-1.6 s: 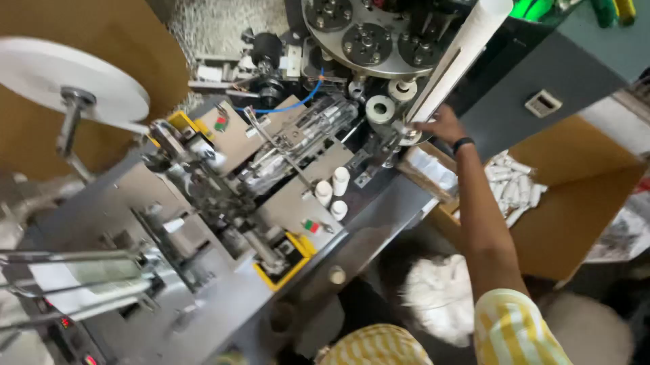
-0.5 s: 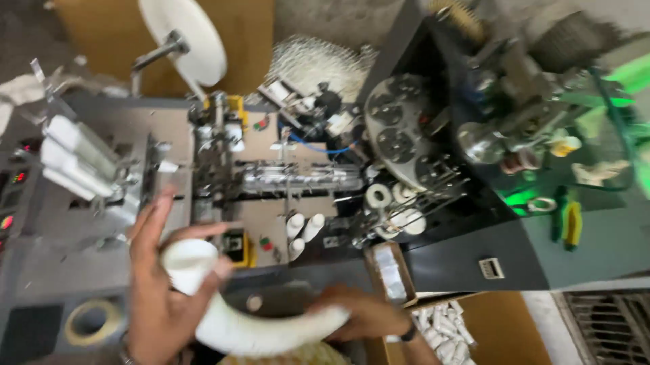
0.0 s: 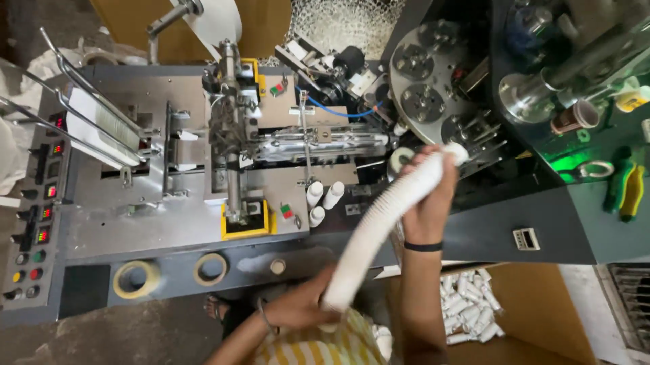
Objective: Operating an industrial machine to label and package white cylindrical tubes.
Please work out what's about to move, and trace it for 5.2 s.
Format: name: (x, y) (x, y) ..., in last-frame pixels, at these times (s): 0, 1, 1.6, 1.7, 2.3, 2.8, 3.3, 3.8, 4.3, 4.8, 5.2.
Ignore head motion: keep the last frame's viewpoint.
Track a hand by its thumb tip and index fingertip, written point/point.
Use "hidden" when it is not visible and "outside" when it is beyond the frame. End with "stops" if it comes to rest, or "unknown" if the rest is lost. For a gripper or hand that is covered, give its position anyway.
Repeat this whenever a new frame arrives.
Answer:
long stack of white paper cups: (408, 191) (356, 181) (399, 170) (410, 174) (420, 176) (422, 173) (414, 186) (391, 189) (332, 211) (327, 212) (339, 206)
short stack of white paper cups: (347, 274) (299, 286) (305, 277) (306, 276) (309, 273) (301, 271) (322, 274) (306, 285) (268, 273) (261, 275) (256, 273)
left hand: (344, 320)/(353, 274) (322, 230)/(340, 231) (333, 241)/(331, 239) (334, 243)/(331, 238) (342, 249)/(333, 237) (320, 238)/(310, 230) (322, 258)/(336, 238) (321, 277)/(331, 256) (277, 262)/(280, 250) (266, 270)/(271, 259) (263, 269)/(266, 258)
right hand: (450, 158)/(434, 151) (337, 249)/(353, 179) (357, 221)/(374, 185) (362, 219)/(381, 184) (371, 207)/(395, 181) (395, 183)/(411, 173) (365, 220)/(368, 192) (347, 230)/(352, 211) (324, 217)/(335, 206) (319, 223)/(321, 212) (337, 213)/(344, 207)

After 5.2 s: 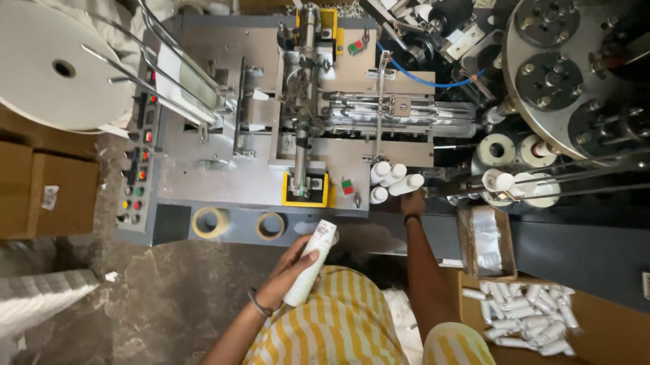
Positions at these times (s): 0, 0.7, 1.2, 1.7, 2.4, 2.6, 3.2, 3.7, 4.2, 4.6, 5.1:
short stack of white paper cups: (310, 264) (297, 255) (378, 245) (407, 208) (408, 210) (384, 203) (381, 192) stops
single white paper cup: hidden hidden hidden hidden hidden hidden hidden (405, 156) (405, 156) (413, 162) (418, 165)
left hand: (317, 254)/(322, 240) (302, 239)/(309, 228) (361, 214)/(365, 221) (334, 218)/(338, 223) (322, 246)/(327, 251) (319, 248)/(323, 254) (339, 246)/(341, 252) (362, 247)/(362, 252) (329, 251)/(333, 253) (319, 253)/(324, 256) (326, 251)/(330, 255)
right hand: (402, 190)/(412, 183) (425, 184)/(429, 183) (372, 256)/(379, 234) (384, 215)/(394, 203) (391, 213)/(404, 203) (373, 208)/(391, 191) (404, 209)/(420, 201) (472, 190)/(487, 176) (412, 186)/(416, 173) (412, 165)/(415, 153) (427, 167)/(427, 161)

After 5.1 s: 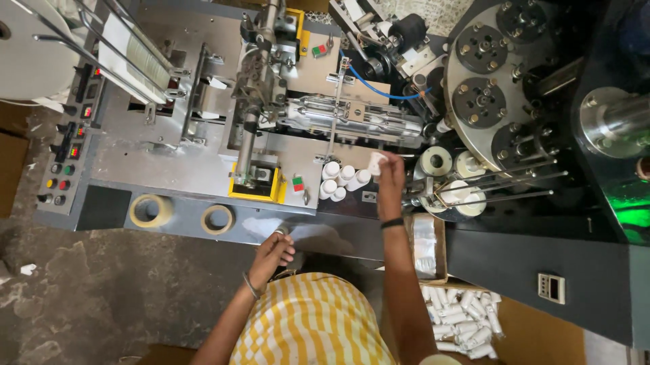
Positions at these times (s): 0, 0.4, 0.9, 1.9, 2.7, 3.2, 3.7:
single white paper cup: (377, 163) (311, 225) (299, 225) outside outside outside outside
left hand: (286, 239)/(291, 244) (288, 248)/(293, 251) (256, 263)/(261, 266) (278, 361)/(275, 362) outside outside outside
right hand: (383, 162)/(383, 157) (322, 221)/(313, 217) (288, 238)/(286, 223) outside outside outside outside

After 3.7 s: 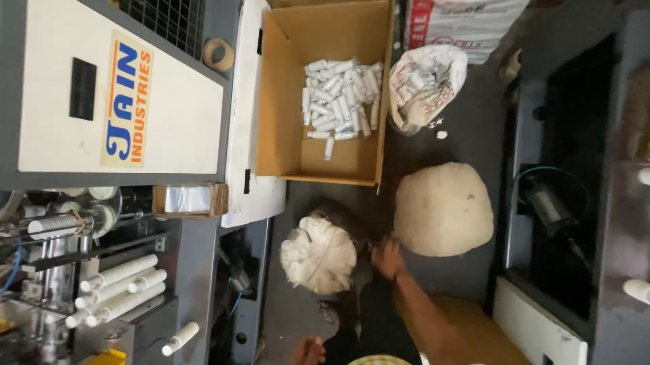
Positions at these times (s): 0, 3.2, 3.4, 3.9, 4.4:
left hand: (315, 336)/(315, 337) outside outside outside outside

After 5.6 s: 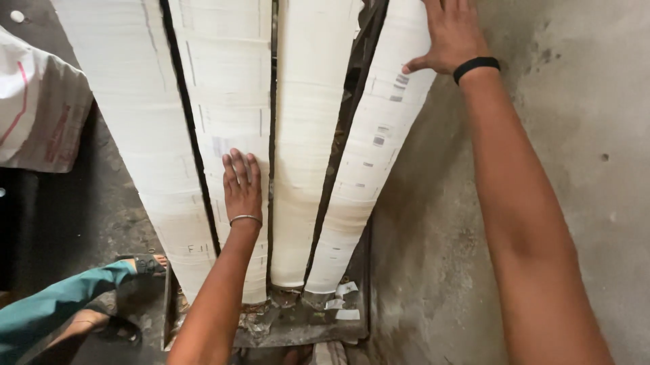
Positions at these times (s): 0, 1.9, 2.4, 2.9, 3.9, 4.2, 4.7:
left hand: (243, 189)/(248, 153) (231, 309)/(228, 288) outside outside unknown
right hand: (407, 72)/outside outside unknown

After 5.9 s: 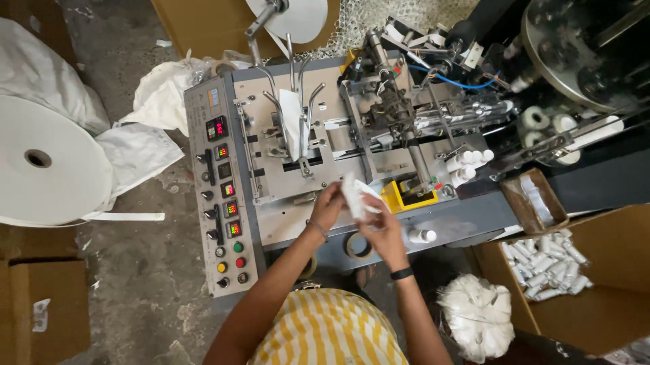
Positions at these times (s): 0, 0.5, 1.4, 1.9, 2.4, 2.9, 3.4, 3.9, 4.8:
stack of printed paper cup blanks: (361, 197) (373, 204) (369, 196) (376, 199) (376, 199) (376, 199) (358, 206) (357, 211) (357, 211)
small bunch of printed paper cup blanks: hidden (323, 199) (319, 224) (333, 205) (331, 215) (318, 218) (318, 231) (318, 216) (309, 225)
left hand: (343, 196)/(346, 193) (291, 157)/(314, 180) (307, 237)/(314, 225) (317, 184)/(327, 184) (323, 187)/(330, 215) (309, 211)/(312, 208) (307, 243)/(315, 223) (304, 187)/(320, 200) (285, 202)/(315, 217)
right hand: (359, 221)/(366, 198) (327, 218)/(327, 201) (375, 217)/(377, 201) (333, 228)/(334, 198) (315, 241)/(323, 229) (331, 233)/(327, 208) (370, 222)/(370, 205) (318, 250)/(320, 216) (308, 255)/(318, 220)

